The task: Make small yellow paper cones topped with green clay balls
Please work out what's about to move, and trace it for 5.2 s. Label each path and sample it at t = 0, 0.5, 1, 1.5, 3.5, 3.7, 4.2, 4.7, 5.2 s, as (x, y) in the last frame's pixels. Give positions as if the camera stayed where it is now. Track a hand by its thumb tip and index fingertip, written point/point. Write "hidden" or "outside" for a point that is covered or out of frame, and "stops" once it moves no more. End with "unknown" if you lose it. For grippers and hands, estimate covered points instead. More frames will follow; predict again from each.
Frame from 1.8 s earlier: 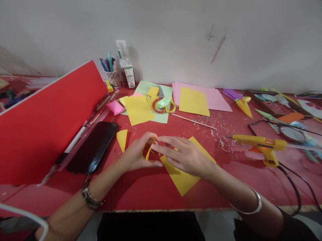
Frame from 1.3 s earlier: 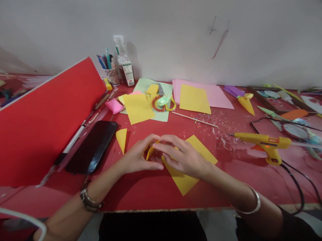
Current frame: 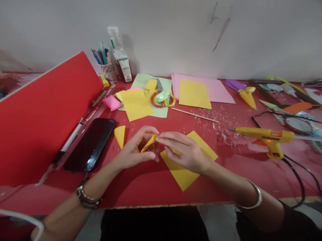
yellow paper cone: (149, 143) (149, 152) (153, 156) (151, 158) hidden (150, 141) (143, 128) (140, 126) (140, 126)
yellow paper sheet: (188, 161) (188, 161) (188, 161) (188, 161) (188, 161) (188, 161) (188, 161) (183, 175) (189, 168)
left hand: (157, 157)/(159, 136) (165, 167)/(158, 144) (164, 165)/(158, 146) (159, 163)/(165, 150) unknown
right hand: (167, 146)/(156, 143) (164, 149)/(155, 146) (161, 153)/(155, 152) (159, 156)/(157, 160) (166, 152)/(159, 144) (165, 149)/(158, 143) (182, 180)/(173, 150) (192, 205)/(180, 193) (204, 177)/(194, 183)

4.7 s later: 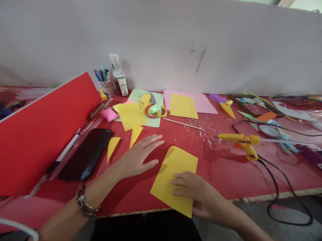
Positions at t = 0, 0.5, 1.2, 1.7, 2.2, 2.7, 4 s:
yellow paper sheet: (175, 179) (180, 173) (171, 167) (169, 163) (166, 162) stops
left hand: (157, 159)/(162, 142) (166, 177)/(169, 152) (162, 163)/(163, 143) (161, 167)/(162, 147) (163, 171)/(162, 145) (163, 174)/(163, 146) (160, 183)/(163, 164)
right hand: (183, 206)/(171, 196) (193, 179)/(184, 185) (190, 169)/(184, 174) (175, 162)/(176, 166) (167, 155)/(171, 159) stops

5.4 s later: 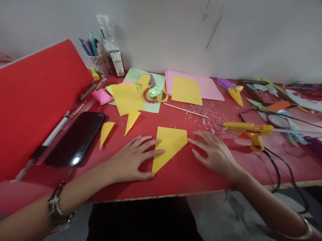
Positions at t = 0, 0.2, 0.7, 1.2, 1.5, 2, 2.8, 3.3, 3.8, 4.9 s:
yellow paper sheet: (168, 145) (168, 145) (169, 147) (174, 150) (174, 166) (165, 159) (162, 151) stops
left hand: (151, 174)/(164, 152) (153, 173)/(164, 152) (159, 167)/(164, 149) (164, 152)/(166, 153) (163, 151)/(170, 158) (157, 161)/(164, 161) (153, 163)/(148, 166) (144, 158)/(149, 150) (145, 169)/(159, 165) (115, 168)/(141, 164)
right hand: (194, 148)/(188, 141) (185, 150)/(178, 139) (169, 167)/(166, 151) (182, 159)/(174, 156) (186, 159)/(174, 156) (177, 162)/(168, 160) (169, 161)/(170, 166) (168, 157)/(173, 162) (166, 158)/(172, 161) (167, 181)/(159, 164)

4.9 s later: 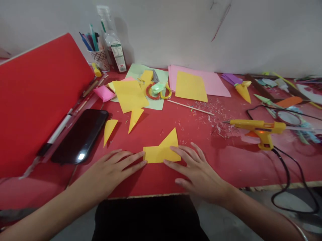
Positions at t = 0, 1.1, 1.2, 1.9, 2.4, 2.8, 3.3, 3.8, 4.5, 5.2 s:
yellow paper sheet: (166, 150) (161, 150) (160, 150) (181, 149) (180, 150) (180, 150) (178, 151) (179, 151) (180, 152) (179, 146)
yellow paper strip: hidden hidden hidden hidden hidden (186, 141) (191, 142) (204, 139) (159, 68) (144, 78)
left hand: (120, 167)/(145, 163) (132, 155)/(146, 144) (142, 153)/(152, 143) (166, 146)/(168, 137) (162, 145)/(168, 136) (163, 147)/(169, 135) (161, 147)/(169, 135) (161, 147)/(169, 135) (172, 152)/(171, 136) (170, 154)/(172, 128)
right hand: (172, 180)/(163, 163) (173, 156)/(166, 155) (178, 149)/(170, 154) (181, 132)/(173, 132) (184, 136)/(173, 136) (184, 142)/(181, 133) (195, 141)/(188, 141) (209, 139)/(201, 138) (165, 77)/(156, 76) (170, 95)/(162, 92)

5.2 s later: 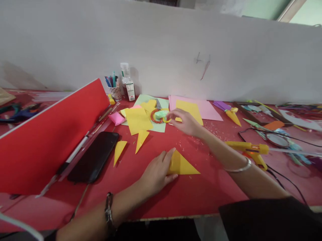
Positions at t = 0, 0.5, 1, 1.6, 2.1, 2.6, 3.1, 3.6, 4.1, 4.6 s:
yellow paper sheet: (181, 165) (176, 163) (187, 185) (174, 177) (174, 176) stops
left hand: (173, 174)/(174, 148) (169, 174)/(180, 155) (170, 188)/(175, 187) (164, 187)/(160, 192) (161, 180)/(155, 185) (157, 178)/(154, 179) (158, 179)/(157, 174) (156, 185)/(169, 170) (151, 183)/(169, 169) (151, 182)/(168, 169)
right hand: (171, 121)/(165, 119) (189, 163)/(181, 169) (195, 183)/(189, 181) (190, 182)/(188, 188) (186, 174)/(192, 186) (187, 171)/(192, 184) (189, 170)/(191, 184) (188, 171)/(190, 183) (184, 177)/(178, 174) (164, 207)/(158, 188)

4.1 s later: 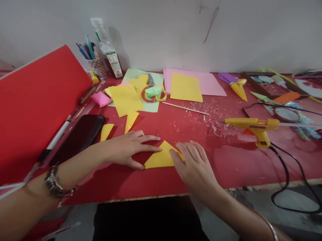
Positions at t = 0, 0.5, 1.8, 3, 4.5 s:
yellow paper sheet: (164, 157) (166, 155) (168, 157) (163, 166) (154, 160)
left hand: (142, 165)/(161, 150) (141, 164)/(160, 150) (144, 163)/(162, 149) (167, 144)/(157, 151) (139, 142)/(122, 161)
right hand: (176, 159)/(170, 155) (154, 187)/(148, 170) (187, 164)/(180, 155) (172, 143)/(174, 153) (194, 145)/(191, 152)

